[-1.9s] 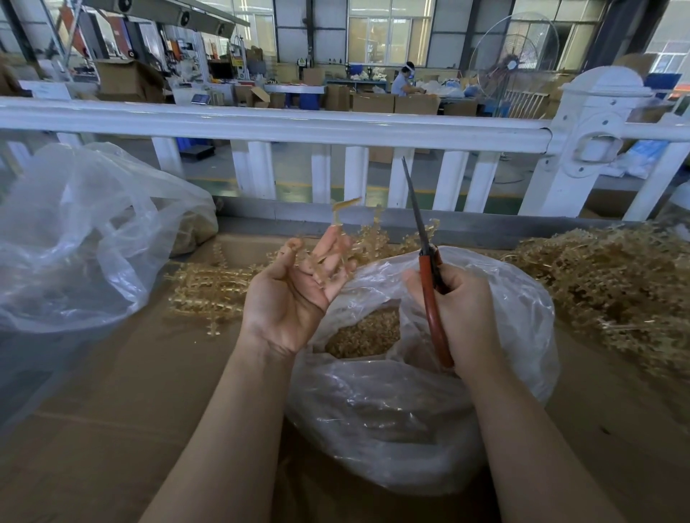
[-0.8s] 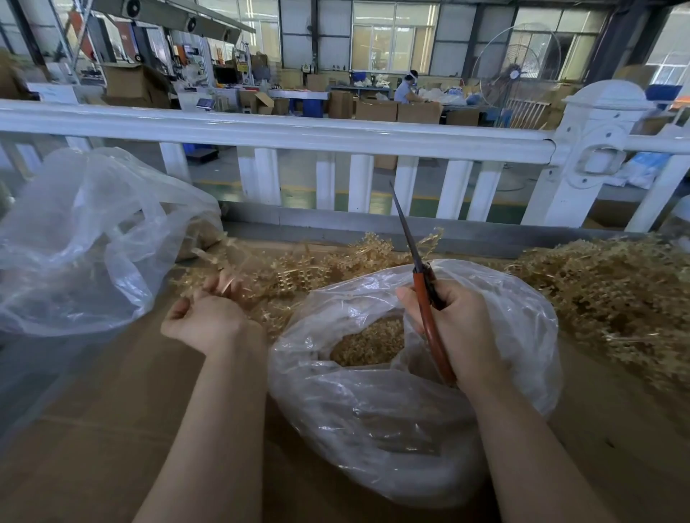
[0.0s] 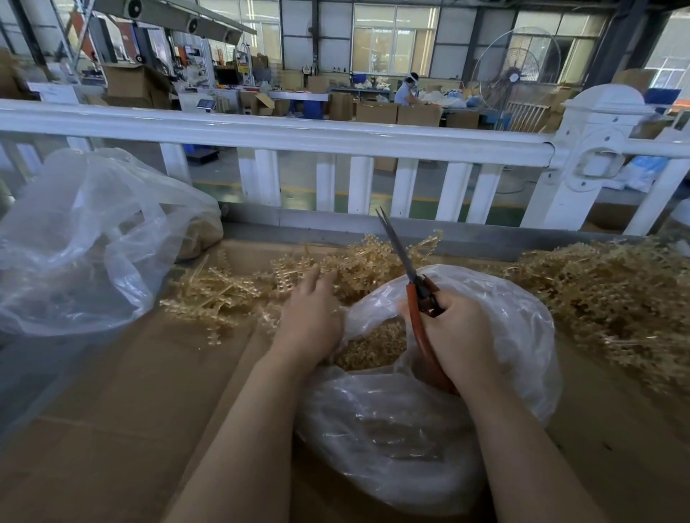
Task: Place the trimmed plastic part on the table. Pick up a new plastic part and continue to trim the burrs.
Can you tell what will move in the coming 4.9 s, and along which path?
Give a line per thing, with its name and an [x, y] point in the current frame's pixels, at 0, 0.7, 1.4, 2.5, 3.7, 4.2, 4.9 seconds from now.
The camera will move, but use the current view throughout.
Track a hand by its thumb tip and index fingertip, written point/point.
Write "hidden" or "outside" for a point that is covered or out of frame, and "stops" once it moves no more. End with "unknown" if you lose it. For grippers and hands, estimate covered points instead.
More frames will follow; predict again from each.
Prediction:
red-handled scissors: [417, 285] [411, 287] [421, 276] [452, 261] [430, 265] [445, 261] [441, 259]
translucent amber branched plastic part: hidden [310, 283] [337, 276] [384, 260] [378, 268] stops
left hand: [336, 302]/[333, 259] [338, 299]/[338, 277] [357, 266]/[352, 269] [391, 273]/[386, 290] [372, 271]/[384, 257] [408, 309]/[403, 291] [405, 308]/[392, 292]
right hand: [402, 292]/[410, 315] [400, 291]/[406, 318] [396, 286]/[401, 309] [408, 291]/[411, 282] [401, 277]/[394, 298] [401, 287]/[404, 285] [403, 290]/[408, 284]

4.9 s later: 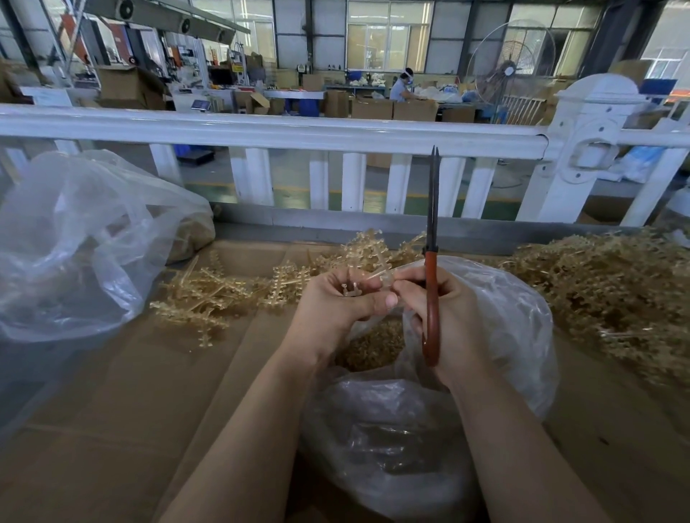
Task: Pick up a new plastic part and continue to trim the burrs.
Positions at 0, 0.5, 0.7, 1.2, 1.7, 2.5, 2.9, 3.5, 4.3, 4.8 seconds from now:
red-handled scissors: [431, 254] [418, 260] [413, 263] [387, 290] [389, 288] [394, 293] [394, 290] stops
translucent amber branched plastic part: [372, 270] [355, 264] [324, 254] [314, 250] [318, 251] [318, 252] [319, 248] [324, 245] [338, 243] [338, 244]
left hand: [396, 306]/[383, 289] [382, 292]/[377, 288] [358, 266]/[349, 261] [347, 264]/[335, 256] [352, 264]/[340, 255] [353, 267]/[346, 255] [357, 271]/[347, 258] [350, 257]/[351, 255] [355, 256]/[359, 258] [358, 256]/[362, 255]
right hand: [394, 287]/[398, 281] [384, 285]/[385, 284] [376, 283]/[394, 291] [359, 319]/[383, 298] [361, 316]/[384, 292] [362, 316]/[386, 299] [366, 315]/[382, 292] [364, 316]/[387, 299] [365, 310]/[382, 289] [364, 312]/[387, 302]

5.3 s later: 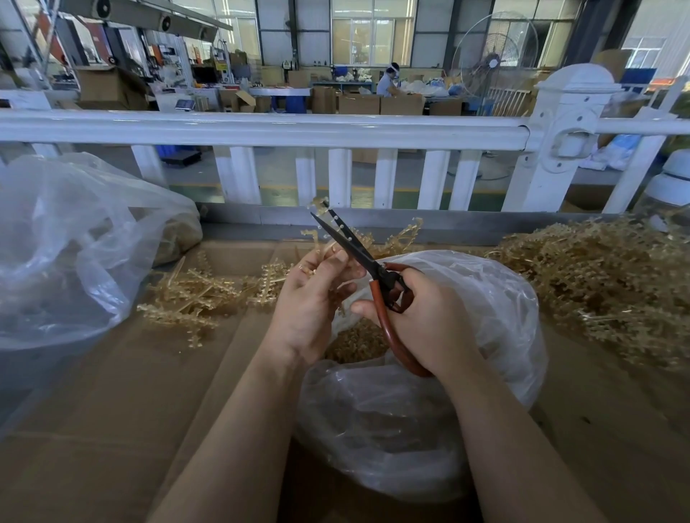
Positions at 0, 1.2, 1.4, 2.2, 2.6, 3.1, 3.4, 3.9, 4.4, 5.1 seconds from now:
red-handled scissors: [381, 275] [403, 254] [406, 254] [392, 267] [383, 284] [381, 285] [381, 284] [381, 285] [382, 285] [383, 280]
translucent amber branched plastic part: [327, 242] [355, 255] [352, 258] [339, 267] [333, 280] [331, 281] [331, 281] [330, 283] [335, 281] [340, 279]
left hand: [349, 256]/[352, 254] [380, 276]/[369, 279] [381, 280]/[372, 261] [346, 258]/[348, 267] [338, 263]/[346, 270] [338, 264]/[345, 262] [340, 264]/[346, 264] [326, 257]/[332, 254] [320, 247]/[331, 253] [332, 248]/[340, 253]
right hand: [353, 302]/[376, 290] [373, 276]/[375, 282] [375, 277]/[377, 278] [362, 287]/[377, 282] [352, 306]/[372, 286] [354, 306]/[382, 294] [355, 302]/[381, 292] stops

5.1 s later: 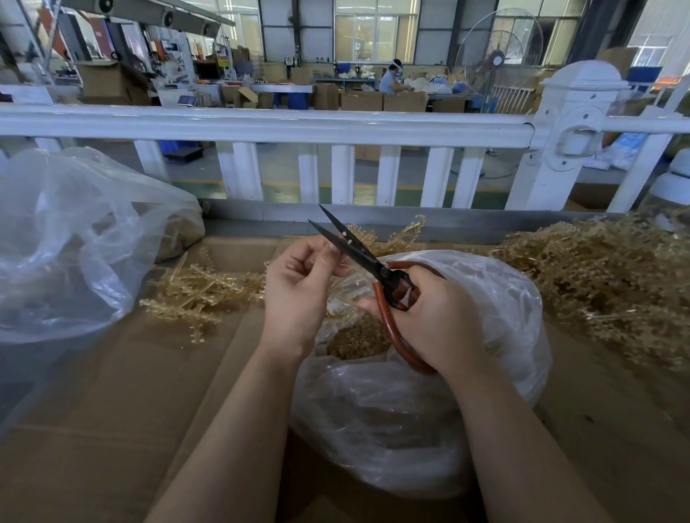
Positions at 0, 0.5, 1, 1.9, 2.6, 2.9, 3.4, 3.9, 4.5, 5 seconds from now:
red-handled scissors: [386, 278] [386, 277] [386, 276] [398, 263] [450, 240] [441, 241] [433, 240] [392, 263] [383, 270] [376, 284]
translucent amber branched plastic part: [343, 277] [344, 277] [345, 278] [351, 283] [377, 252] [370, 253] [361, 256] [318, 244] [313, 239] [301, 237]
left hand: [334, 246]/[343, 250] [332, 244]/[342, 245] [338, 249]/[349, 251] [336, 252]/[345, 253] [355, 248]/[342, 242] [369, 273]/[375, 274] [380, 292]/[380, 285] [338, 257]/[340, 253] [340, 258]/[337, 250] [327, 256]/[316, 249]
right hand: [358, 298]/[390, 295] [360, 297]/[387, 293] [358, 296]/[386, 294] [370, 280]/[379, 285] [414, 256]/[402, 271] [405, 258]/[399, 278] [399, 261]/[396, 276] [363, 284]/[376, 283] [356, 286]/[374, 295] [352, 308]/[372, 301]

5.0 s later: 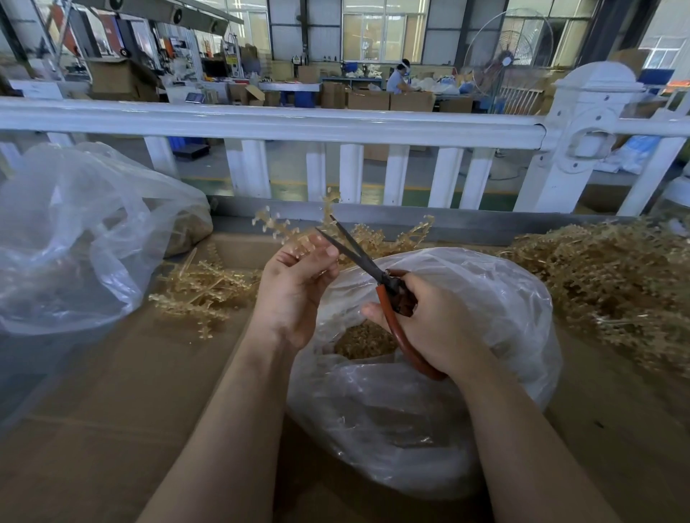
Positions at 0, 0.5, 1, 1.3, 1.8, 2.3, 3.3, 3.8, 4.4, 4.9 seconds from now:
red-handled scissors: [387, 283] [391, 281] [396, 269] [387, 287] [389, 288] [391, 284] [392, 284] [392, 285] [386, 295] [396, 268]
translucent amber branched plastic part: [314, 234] [319, 237] [315, 230] [316, 230] [315, 231] [344, 239] [339, 240] [339, 241] [306, 228] [347, 253]
left hand: [339, 254]/[329, 247] [340, 256]/[332, 247] [337, 251]/[330, 241] [330, 256]/[326, 243] [326, 250]/[319, 237] [344, 266]/[338, 250] [348, 266]/[341, 250] [346, 267]/[340, 250] [313, 245]/[314, 243] [368, 278]/[367, 266]
right hand: [363, 307]/[382, 300] [365, 304]/[388, 292] [371, 291]/[391, 295] [363, 308]/[382, 300] [364, 309]/[383, 300] [371, 303]/[389, 296] [364, 304]/[386, 288] [368, 307]/[383, 283] [366, 314]/[379, 298] [374, 285]/[386, 288]

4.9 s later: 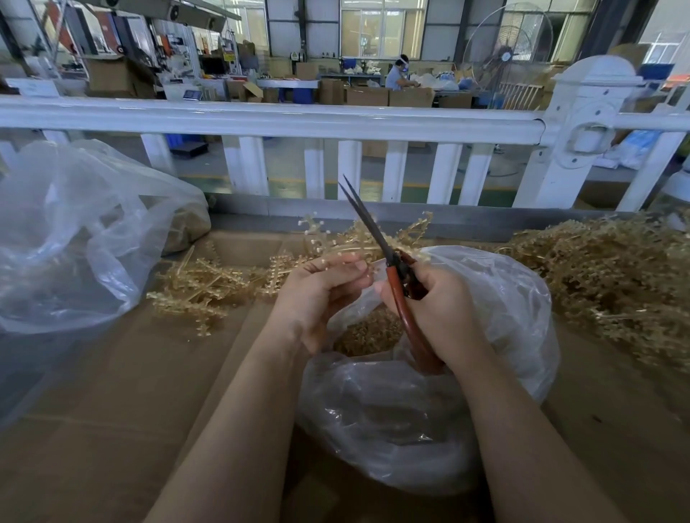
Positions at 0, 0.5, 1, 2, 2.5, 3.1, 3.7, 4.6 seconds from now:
red-handled scissors: [394, 264] [400, 255] [410, 250] [390, 276] [391, 273] [390, 273] [405, 251] [412, 245]
translucent amber branched plastic part: [345, 249] [368, 253] [353, 251] [330, 245] [326, 239] [327, 239] [341, 239] [352, 249]
left hand: [366, 274]/[365, 262] [386, 268]/[376, 268] [376, 264]/[375, 267] [341, 257]/[346, 250] [346, 250]/[344, 250] [339, 250]/[340, 249] [346, 256]/[353, 252] [373, 264]/[373, 260]
right hand: [372, 281]/[384, 284] [379, 278]/[386, 275] [385, 271]/[386, 277] [366, 295]/[393, 286] [370, 287]/[399, 287] [368, 287]/[406, 297] [383, 265]/[393, 279] [387, 265]/[388, 272]

